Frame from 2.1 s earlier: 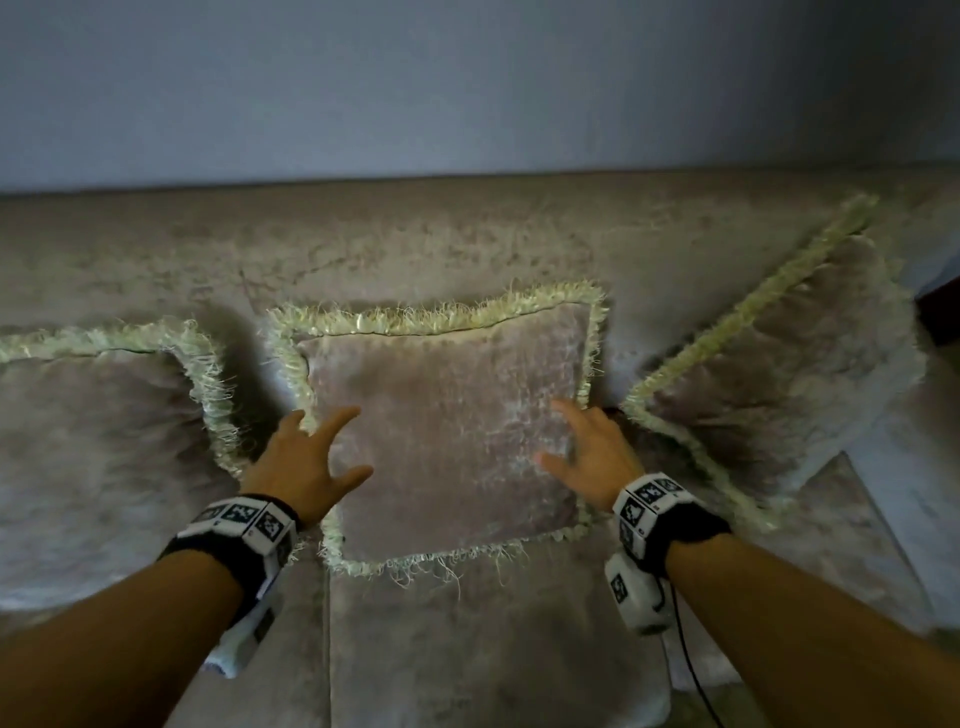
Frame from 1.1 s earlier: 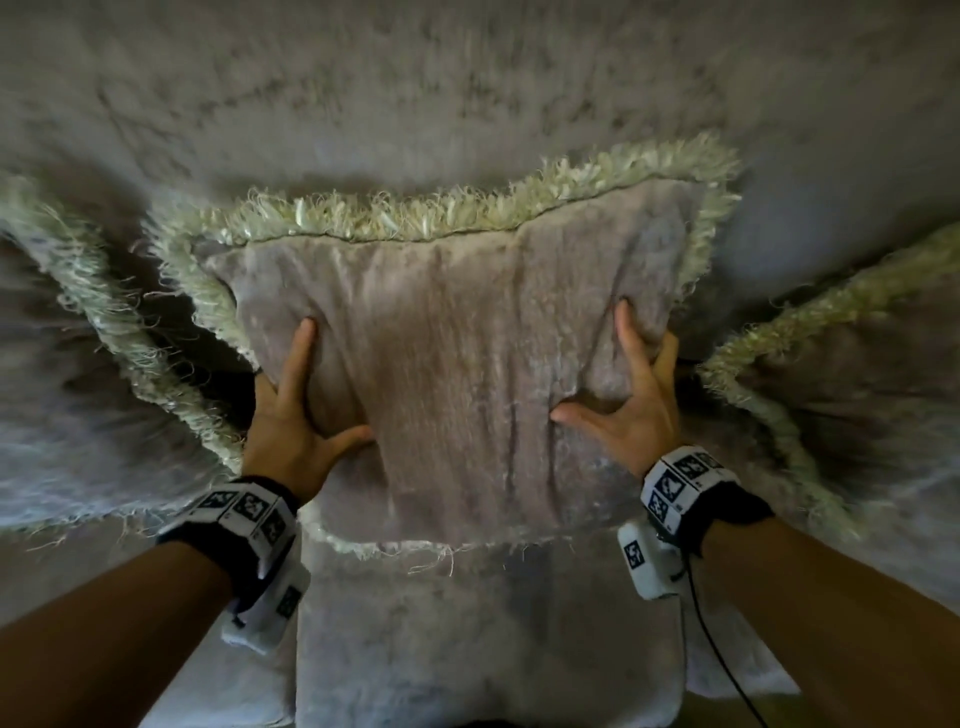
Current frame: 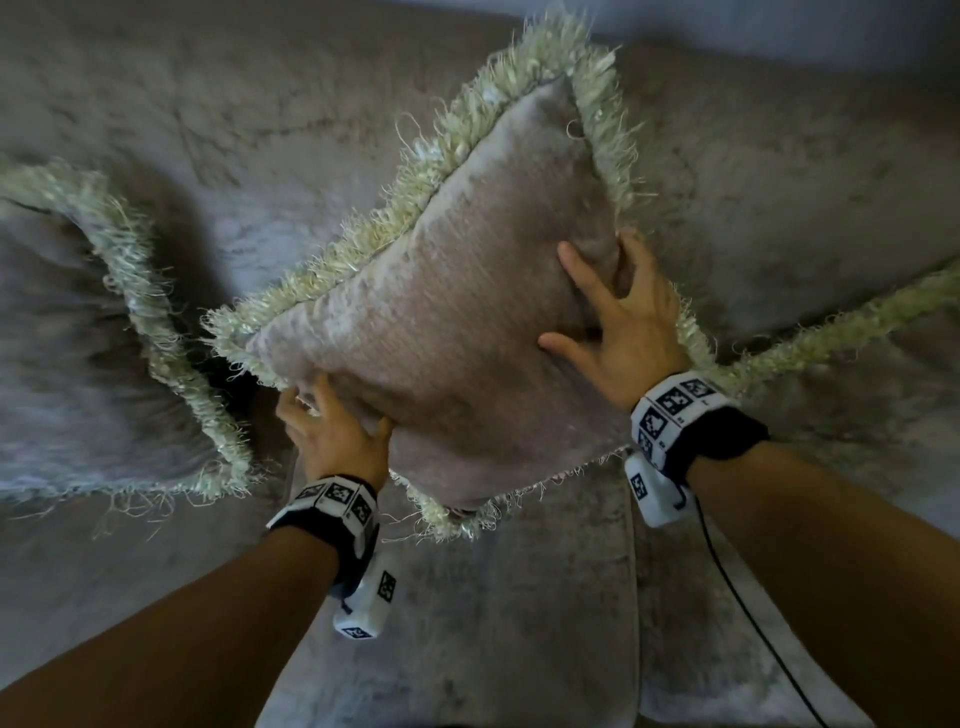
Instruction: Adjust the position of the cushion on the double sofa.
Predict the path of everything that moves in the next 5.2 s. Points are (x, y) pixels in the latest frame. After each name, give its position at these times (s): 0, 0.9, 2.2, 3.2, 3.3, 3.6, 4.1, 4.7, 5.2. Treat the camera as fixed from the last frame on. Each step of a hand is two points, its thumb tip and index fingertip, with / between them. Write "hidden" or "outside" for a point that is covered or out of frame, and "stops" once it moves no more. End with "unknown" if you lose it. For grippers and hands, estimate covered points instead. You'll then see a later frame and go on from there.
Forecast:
taupe fringed velvet cushion: (473, 308) (232, 363) stops
taupe fringed velvet cushion: (75, 353) (75, 353) (75, 353) (78, 341) (78, 341) (68, 345) (43, 268) (86, 285) (103, 335)
left hand: (392, 426)/(329, 374) outside unknown
right hand: (542, 341)/(566, 250) outside outside outside/(44, 292) outside/(35, 290) outside outside outside outside

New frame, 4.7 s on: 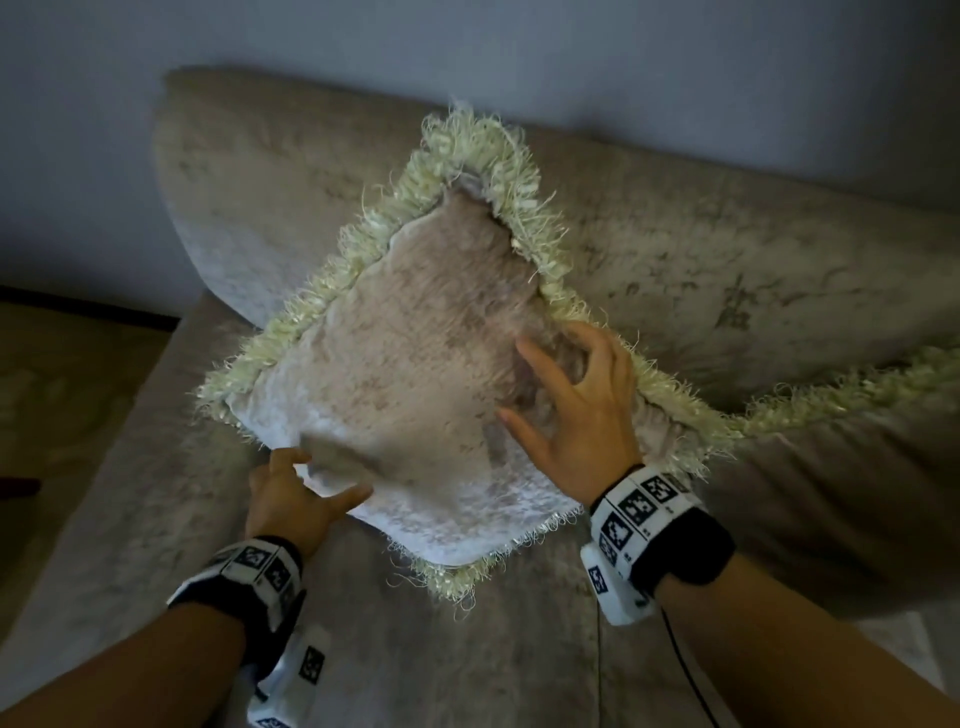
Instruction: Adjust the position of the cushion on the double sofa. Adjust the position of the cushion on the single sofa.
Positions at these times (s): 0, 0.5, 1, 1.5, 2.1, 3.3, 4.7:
taupe fringed velvet cushion: (442, 375) (441, 420) (441, 420) hidden hidden hidden hidden
left hand: (373, 486)/(315, 463) outside unknown
right hand: (498, 405)/(518, 345) (253, 672)/(313, 517) unknown

